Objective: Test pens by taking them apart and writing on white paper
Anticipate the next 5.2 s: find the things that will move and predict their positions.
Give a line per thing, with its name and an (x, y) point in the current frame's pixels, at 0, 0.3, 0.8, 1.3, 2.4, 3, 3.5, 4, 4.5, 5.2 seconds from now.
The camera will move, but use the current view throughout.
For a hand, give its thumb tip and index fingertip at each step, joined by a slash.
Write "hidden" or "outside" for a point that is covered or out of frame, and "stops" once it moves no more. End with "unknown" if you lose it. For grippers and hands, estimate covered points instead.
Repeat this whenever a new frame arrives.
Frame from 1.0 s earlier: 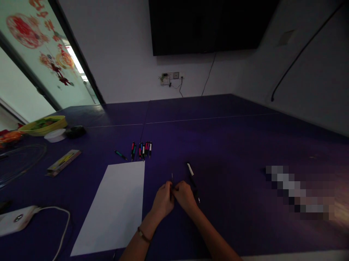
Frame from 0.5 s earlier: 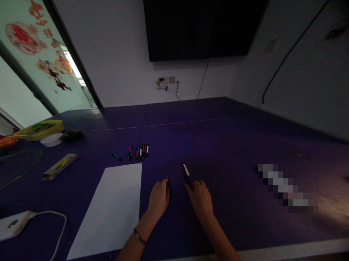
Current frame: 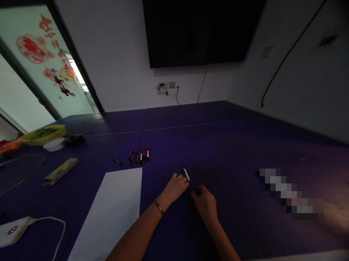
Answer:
white pen barrel with black clicker: (187, 174) (187, 174) (187, 174) (187, 174) (185, 175) (156, 193) (160, 197) (160, 198) (162, 203) (165, 206)
black pen grip section: (194, 190) (192, 190) (191, 191) (191, 195) (202, 196) (201, 198) hidden hidden hidden hidden
thin pen ink refill: hidden hidden hidden hidden hidden (166, 189) (176, 196) hidden hidden hidden
left hand: (186, 186)/(187, 189) (184, 188)/(190, 189) (182, 189)/(188, 189) (189, 195)/(189, 192) (183, 176)/(185, 177) (157, 198)/(158, 192) (162, 200)/(163, 196) (160, 200)/(164, 197) (161, 204)/(166, 200) (167, 210)/(172, 202)
right hand: (194, 190)/(194, 192) (195, 193)/(194, 192) (195, 194)/(193, 192) (191, 197)/(188, 195) (198, 195)/(197, 191) (178, 203)/(174, 204) (191, 200)/(189, 201) (190, 202)/(187, 205) (183, 203)/(180, 205) (184, 205)/(180, 207)

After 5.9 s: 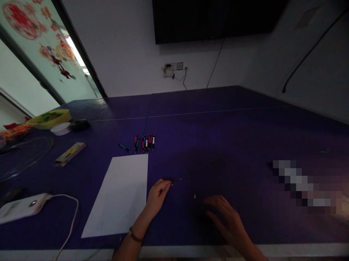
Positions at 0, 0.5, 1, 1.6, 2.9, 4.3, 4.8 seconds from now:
black pen grip section: hidden (202, 194) (198, 194) (187, 199) (189, 203) (191, 204) (189, 209)
thin pen ink refill: (176, 182) (182, 191) (182, 194) hidden hidden hidden hidden
left hand: (170, 186)/(173, 185) (175, 193)/(179, 193) (176, 196)/(180, 196) (180, 202)/(184, 199) (181, 206)/(184, 203) (183, 206)/(181, 206) (180, 207)/(179, 208)
right hand: (209, 210)/(204, 203) (205, 200)/(199, 195) (198, 198)/(193, 194) (192, 202)/(184, 199) (194, 206)/(191, 206) (195, 203)/(199, 218) (191, 212)/(200, 229)

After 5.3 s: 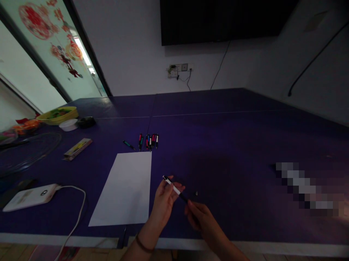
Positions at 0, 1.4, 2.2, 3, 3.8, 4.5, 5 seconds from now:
white pen barrel with black clicker: (172, 186) (161, 182) (164, 183) (165, 184) (168, 184) (172, 183) (173, 183)
black pen grip section: (184, 198) (173, 189) (181, 192) (182, 191) (183, 195) (185, 196) (185, 197)
small metal pen tip cone: (196, 194) (193, 192) (188, 194) (190, 194) hidden hidden hidden
left hand: (173, 184)/(169, 175) (159, 180)/(159, 180) (163, 182)/(162, 180) (165, 183)/(165, 181) (168, 183)/(168, 181) (173, 181)/(174, 179) (175, 181)/(176, 179)
right hand: (189, 199)/(186, 215) (194, 195)/(191, 195) (188, 198)/(186, 197) (186, 199)/(186, 203) (188, 197)/(188, 208) (188, 202)/(190, 211) (186, 202)/(189, 214)

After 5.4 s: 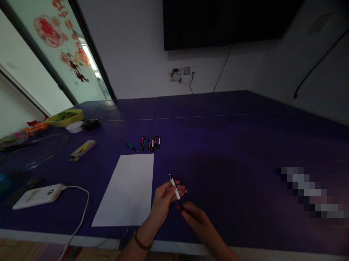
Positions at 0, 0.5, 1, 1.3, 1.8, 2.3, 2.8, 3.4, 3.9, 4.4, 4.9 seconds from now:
white pen barrel with black clicker: (174, 187) (230, 197) (243, 193) (227, 184) (226, 180) (228, 181) (226, 179) (230, 181) (232, 179) (234, 181) (238, 182)
black pen grip section: (181, 205) (209, 206) (223, 209) (207, 203) (206, 196) (207, 195) (206, 193) (208, 193) (209, 194) (210, 194) (213, 194)
small metal pen tip cone: hidden (201, 209) (217, 212) (202, 207) (200, 201) (200, 199) (200, 197) (202, 197) (203, 197) (205, 198) (207, 197)
white sheet of paper: (129, 188) (127, 191) (172, 201) (175, 201) (175, 201) (175, 202) (176, 202) (188, 205) (196, 209) (208, 210) (208, 210)
left hand: (179, 187)/(180, 184) (147, 204)/(148, 194) (189, 230)/(195, 218) (199, 237)/(198, 218) (202, 238)/(197, 217) (192, 233)/(196, 218) (164, 221)/(168, 208) (180, 237)/(182, 219) (189, 233)/(193, 225) (200, 236)/(203, 231) (206, 237)/(203, 216)
right hand: (180, 213)/(178, 216) (217, 198)/(215, 203) (252, 183)/(244, 205) (230, 173)/(229, 196) (230, 170)/(228, 189) (232, 171)/(229, 190) (232, 170)/(227, 189) (234, 172)/(231, 191) (240, 171)/(230, 189) (241, 172)/(234, 192) (245, 173)/(237, 191)

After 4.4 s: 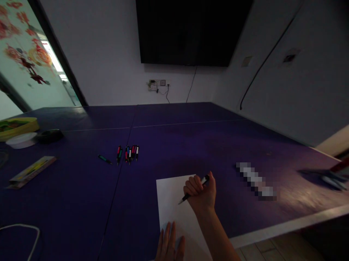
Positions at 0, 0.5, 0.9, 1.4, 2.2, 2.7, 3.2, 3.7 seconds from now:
white pen barrel with black clicker: (203, 181) (206, 181) (207, 179) (205, 181) (183, 199) (182, 205) (189, 203) (211, 215)
black pen grip section: (185, 197) (188, 196) (188, 195) (186, 195) (172, 209) (169, 216) (174, 211) (192, 199)
small metal pen tip cone: (181, 202) (183, 201) (184, 198) (182, 199) hidden hidden hidden (182, 192)
left hand: (180, 244)/(182, 237) (185, 243)/(181, 221) (176, 224)/(175, 207) (176, 232)/(178, 218) (171, 215)/(174, 212) (169, 221)/(172, 216) (172, 215)/(174, 209) (180, 248)/(175, 219)
right hand: (208, 172)/(203, 190) (211, 172)/(206, 190) (214, 172)/(206, 189) (209, 173)/(205, 190) (213, 172)/(210, 170) unknown

